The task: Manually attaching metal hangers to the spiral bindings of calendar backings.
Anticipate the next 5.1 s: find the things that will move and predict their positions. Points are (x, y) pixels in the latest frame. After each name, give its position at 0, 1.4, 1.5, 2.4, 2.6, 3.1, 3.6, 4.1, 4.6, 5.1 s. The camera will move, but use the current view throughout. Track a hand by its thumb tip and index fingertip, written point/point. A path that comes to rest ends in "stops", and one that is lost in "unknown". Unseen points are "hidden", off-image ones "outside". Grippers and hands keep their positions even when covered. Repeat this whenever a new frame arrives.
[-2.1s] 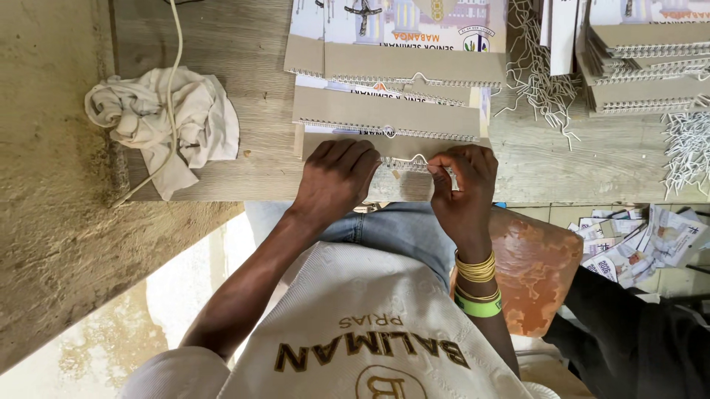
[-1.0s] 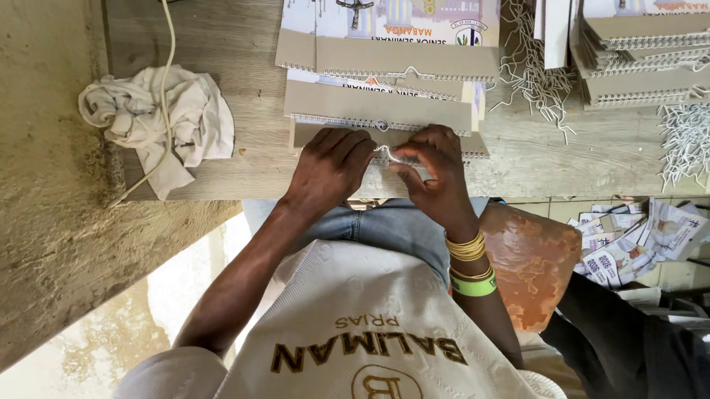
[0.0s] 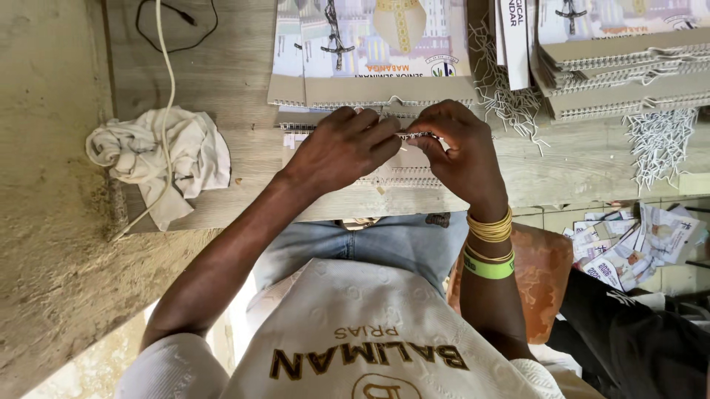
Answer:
spiral-bound calendar with cardboard backing: (383, 129) (376, 132) (377, 132) (375, 130) (375, 127) (374, 130) (376, 131) (371, 134) (372, 138) (369, 159)
white wire hanger: (408, 135) (411, 139) (410, 140) (412, 140) (407, 136) (411, 139) (389, 142) (385, 147) (386, 146) (386, 165)
left hand: (384, 130)/(379, 147) (387, 133)/(394, 138) (385, 137)/(392, 143) (388, 132)/(390, 137) (398, 136)/(392, 132) (413, 141)/(409, 132) (371, 149)/(369, 138) (364, 146)/(366, 150) (376, 147)/(377, 144) (375, 164)/(372, 171)
right hand: (408, 134)/(408, 129) (408, 135)/(406, 137) (405, 137)/(406, 141) (408, 138)/(412, 138) (409, 134)/(416, 128) (408, 134)/(412, 132) (410, 140)/(414, 136) (403, 143)/(409, 140) (405, 145)/(411, 145) (463, 161)/(465, 160)

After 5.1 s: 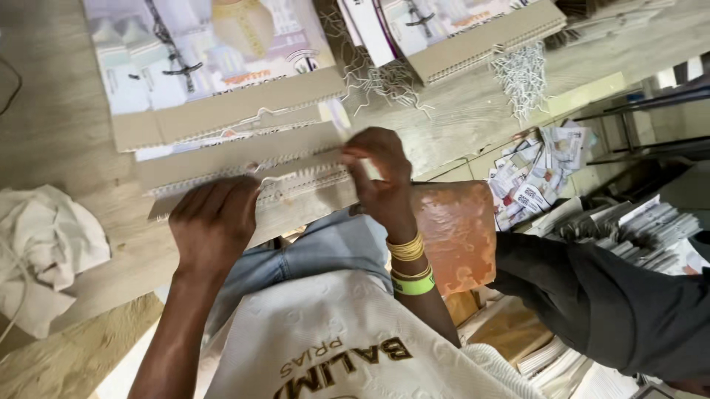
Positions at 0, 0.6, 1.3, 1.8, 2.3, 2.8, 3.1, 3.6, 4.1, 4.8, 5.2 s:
spiral-bound calendar with cardboard backing: (253, 177) (246, 135) (232, 143) stops
spiral-bound calendar with cardboard backing: (256, 183) (256, 183) (258, 172) (258, 174) (245, 190) (242, 190) (240, 189) (228, 191) (235, 181) (230, 182) (227, 182)
white wire hanger: (270, 180) (247, 143) (235, 155) stops
white wire hanger: hidden hidden (293, 145) (296, 148) (284, 190) (279, 186) (287, 181) (253, 186) (280, 176) (280, 170) (280, 168)
left hand: (254, 183)/(256, 190) (226, 144)/(232, 158) (240, 182)/(245, 191) (245, 184)/(249, 191) (238, 200)/(244, 207) (242, 196)/(244, 201) (240, 192)/(242, 197) (220, 191)/(226, 198) (259, 178)/(265, 188) (252, 170)/(262, 177) (257, 167)/(262, 174)
right hand: (339, 152)/(341, 151) (428, 127)/(430, 127) (315, 149)/(308, 149) (311, 149)/(313, 148) (300, 186)/(301, 188) (300, 182)/(295, 187) (307, 176)/(302, 180) (274, 182)/(270, 191) (282, 169)/(280, 170) (280, 167)/(277, 170) (279, 164)/(276, 167)

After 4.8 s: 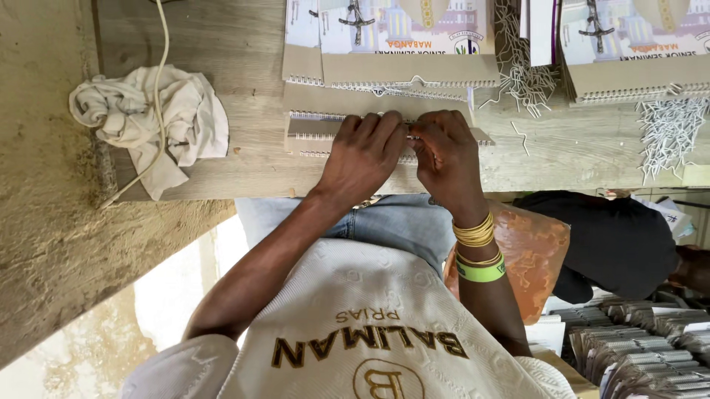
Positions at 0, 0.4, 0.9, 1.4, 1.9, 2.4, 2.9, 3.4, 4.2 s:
spiral-bound calendar with cardboard backing: (388, 129) (386, 126) (382, 125) (383, 133) (396, 92) (386, 109) (384, 111) (378, 103) (379, 100)
spiral-bound calendar with cardboard backing: hidden hidden hidden hidden (394, 139) (390, 134) (387, 137) (377, 129) (383, 123)
white wire hanger: (410, 136) (410, 134) (416, 134) (390, 139) (388, 127) (387, 114) stops
white wire hanger: hidden hidden hidden hidden hidden (423, 135) (397, 145) (372, 137) (401, 134)
left hand: (392, 126)/(395, 136) (396, 125)/(395, 134) (412, 140)/(406, 136) (386, 137)/(380, 137) (377, 84)/(374, 104) (367, 138)/(371, 137) (371, 138)/(369, 139) (364, 129)/(359, 137) (392, 129)/(388, 134)
right hand: (411, 133)/(409, 135) (410, 130)/(409, 132) (410, 131)/(410, 129) (476, 130)/(487, 117) (536, 154)/(531, 157) (449, 136)/(440, 134) (414, 149)/(415, 150) (386, 143)/(384, 146) (408, 130)/(403, 131)

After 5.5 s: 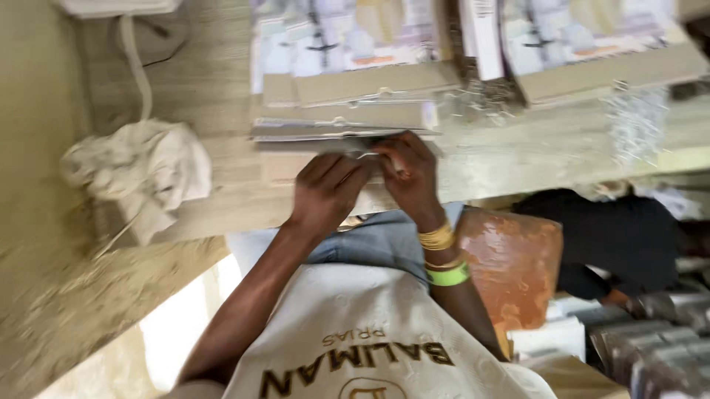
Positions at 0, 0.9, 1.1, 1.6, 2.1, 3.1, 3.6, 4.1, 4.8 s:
spiral-bound calendar with cardboard backing: (346, 145) (357, 134) stops
spiral-bound calendar with cardboard backing: hidden (360, 162) (359, 165) (353, 163) (362, 161) (352, 160) (349, 162) (348, 161) (344, 157)
white wire hanger: hidden (491, 129) (491, 131) hidden hidden (376, 169) (369, 171) (363, 171) (339, 165)
left hand: (365, 172)/(370, 171) (338, 191)/(348, 163) (334, 182)/(338, 171) (326, 178)/(330, 171) (323, 172)/(329, 163) (327, 168)/(328, 175) (326, 171)/(329, 172) (326, 169)/(328, 169) (308, 159)/(308, 163)
right hand: (377, 151)/(370, 151) (504, 134)/(502, 135) (490, 139)/(490, 139) (475, 149)/(469, 149) (449, 159)/(443, 159) (399, 172)/(394, 175) (394, 177)/(385, 175) (386, 177)/(379, 177) (349, 174)/(350, 172)

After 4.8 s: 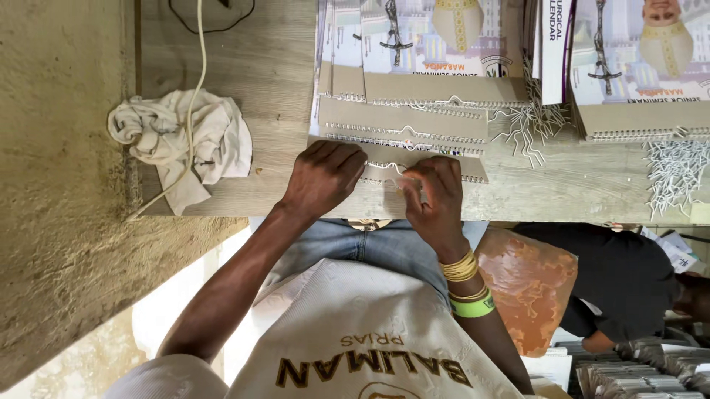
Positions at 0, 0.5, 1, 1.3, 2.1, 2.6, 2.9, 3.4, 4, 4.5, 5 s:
spiral-bound calendar with cardboard backing: (399, 160) (408, 158) (404, 152) (403, 150) (416, 161) (412, 139) (413, 134) (407, 146) (404, 149) (407, 155) (405, 146)
white wire hanger: (392, 166) (420, 169) (418, 162) (424, 165) (419, 148) (416, 138) (420, 138) (411, 151) stops
white wire hanger: hidden hidden hidden hidden hidden (543, 162) (496, 165) (418, 170) (407, 178) (410, 183) (397, 170)
left hand: (361, 155)/(360, 159) (406, 163)/(407, 170) (398, 153)/(404, 157) (412, 154)/(411, 163) (379, 162)/(384, 172) (368, 129)/(373, 139) (372, 144)/(374, 155) (368, 168)/(373, 172) (373, 164)/(373, 172) (376, 170)/(376, 178) (379, 163)/(379, 165)
right hand: (403, 177)/(405, 175) (426, 167)/(424, 170) (424, 162)/(423, 163) (423, 160)/(424, 162) (534, 166)/(532, 165) (549, 176)/(553, 170) (442, 163)/(435, 158) (442, 178)/(437, 175) (426, 187)/(421, 187) (426, 193)/(423, 191) (411, 181)/(409, 177)

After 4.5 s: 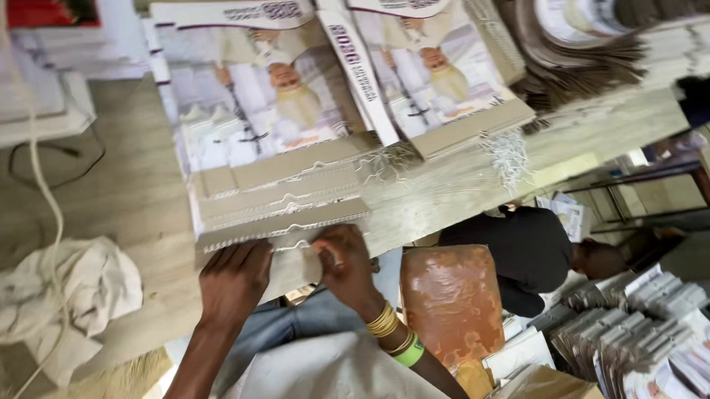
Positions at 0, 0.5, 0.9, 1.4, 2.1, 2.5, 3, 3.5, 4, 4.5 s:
spiral-bound calendar with cardboard backing: (286, 222) (284, 215) (282, 215) (279, 214) (285, 209) stops
spiral-bound calendar with cardboard backing: (288, 241) (286, 233) (280, 235) (278, 233) (288, 225) (283, 223) (278, 228) (277, 230) (277, 232) (281, 224)
white wire hanger: (300, 244) (285, 237) (281, 242) (277, 239) (302, 229) (300, 231) (281, 237) (280, 236) (278, 237) (298, 230)
left hand: (263, 245)/(266, 252) (266, 237)/(267, 239) (263, 238)/(257, 244) (266, 236)/(259, 240) (286, 229)/(292, 229) (283, 229)/(289, 227) (253, 232)/(261, 233) (255, 237)/(262, 234) (256, 235)/(264, 236) (288, 229)/(291, 230)
right hand: (317, 247)/(313, 247) (303, 242)/(298, 239) (297, 245)/(292, 243) (285, 256)/(289, 232) (308, 225)/(304, 229) (306, 225)/(300, 230) (294, 237)/(291, 235) (293, 236)/(289, 239) (288, 238)/(287, 241) (303, 227)/(301, 226)

